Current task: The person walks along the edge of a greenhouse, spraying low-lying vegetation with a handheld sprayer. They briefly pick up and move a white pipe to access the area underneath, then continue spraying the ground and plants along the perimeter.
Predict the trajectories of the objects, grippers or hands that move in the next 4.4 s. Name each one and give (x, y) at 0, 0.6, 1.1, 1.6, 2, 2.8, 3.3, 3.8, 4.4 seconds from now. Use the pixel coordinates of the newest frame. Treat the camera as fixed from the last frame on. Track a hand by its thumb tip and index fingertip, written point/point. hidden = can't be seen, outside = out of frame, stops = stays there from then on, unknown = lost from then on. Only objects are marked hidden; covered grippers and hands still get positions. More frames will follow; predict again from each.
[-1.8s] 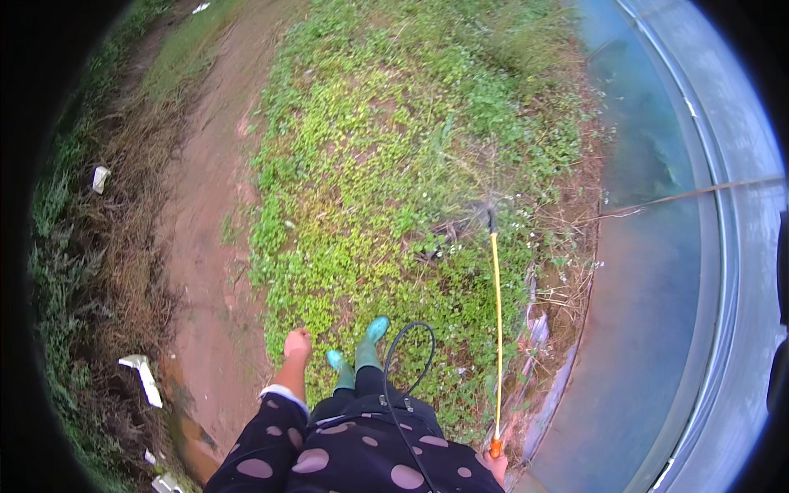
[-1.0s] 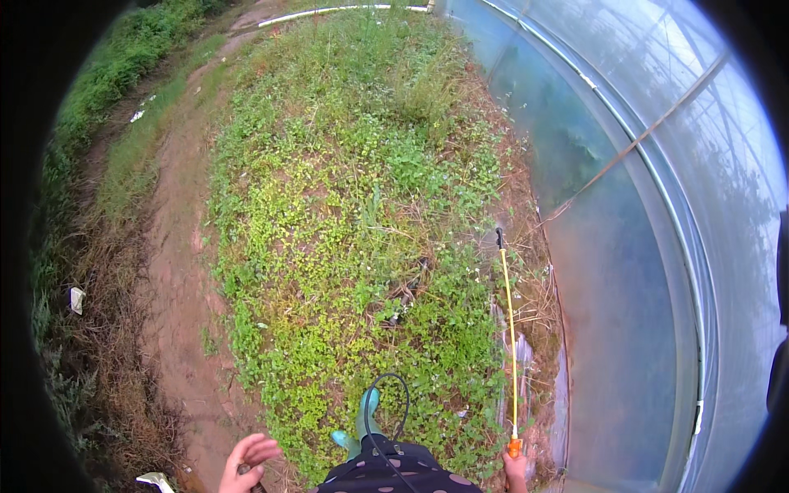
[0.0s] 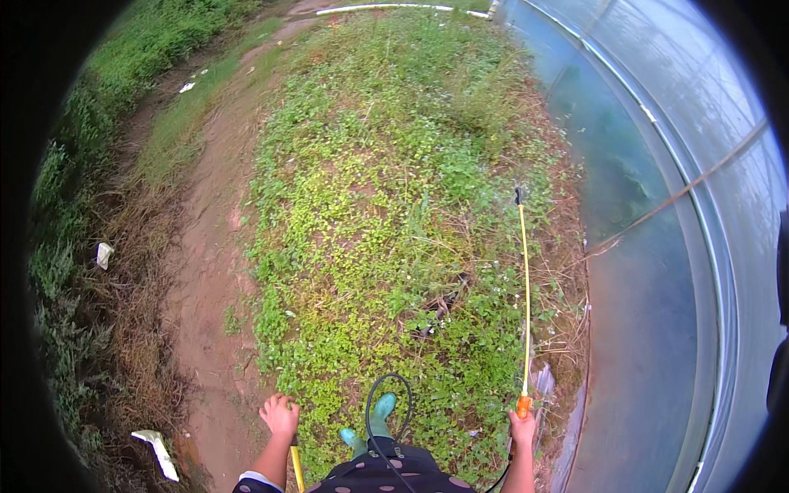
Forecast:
yellow spray wand with orange handle: (528, 302) (457, 344) (469, 307) (407, 332) (322, 270) (260, 250) (249, 224) (254, 226) (298, 226)
yellow pump lever with dark grip: (296, 456) (292, 448) (289, 435) (279, 365) (266, 352) (254, 341) (227, 337) (217, 317) (227, 301)
left hand: (293, 406)/(291, 402) (284, 392)/(284, 391) (284, 377)/(283, 377) (277, 305)/(278, 308) (257, 300)/(257, 307) (239, 321)/(240, 329) (215, 320)/(214, 327) (204, 294)/(202, 301) (223, 267)/(221, 271)
right hand: (510, 413)/(516, 415) (493, 450)/(500, 448) (492, 421)/(497, 418) (487, 398)/(496, 394) (389, 279)/(400, 273) (311, 241)/(320, 238) (288, 226)/(300, 224) (303, 218)/(308, 215) (361, 227)/(378, 225)

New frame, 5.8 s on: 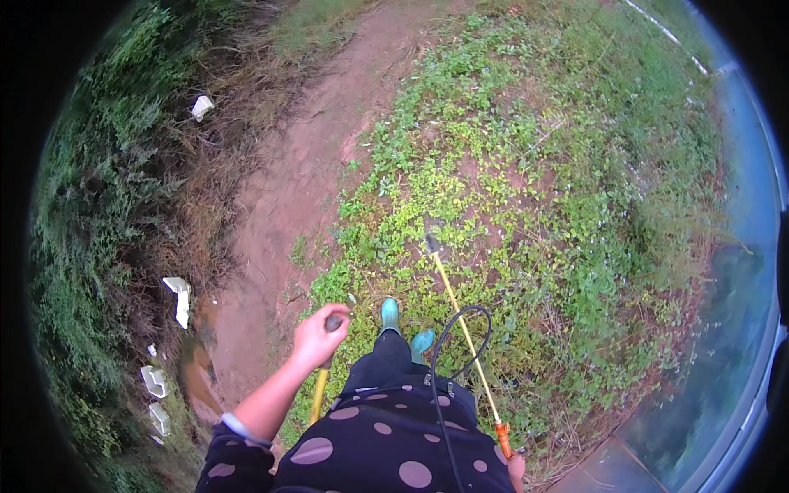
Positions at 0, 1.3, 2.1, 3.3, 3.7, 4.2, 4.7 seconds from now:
yellow spray wand with orange handle: (471, 345) (461, 382) (502, 404) (532, 456) (578, 447) (621, 408) (622, 380)
yellow pump lever with dark grip: (322, 380) (342, 396) (358, 353) (391, 332) (369, 305) (370, 296) (417, 371)
left hand: (345, 325)/(343, 315) (347, 359)/(354, 367) (410, 311)/(397, 300) (442, 301)/(443, 286) (421, 277)/(409, 267) (418, 266)/(413, 267) (400, 370)/(412, 384)
right hand: (499, 456)/(505, 457) outside outside outside (467, 487)/(462, 488) (526, 465)/(521, 470) (547, 433)/(541, 437)

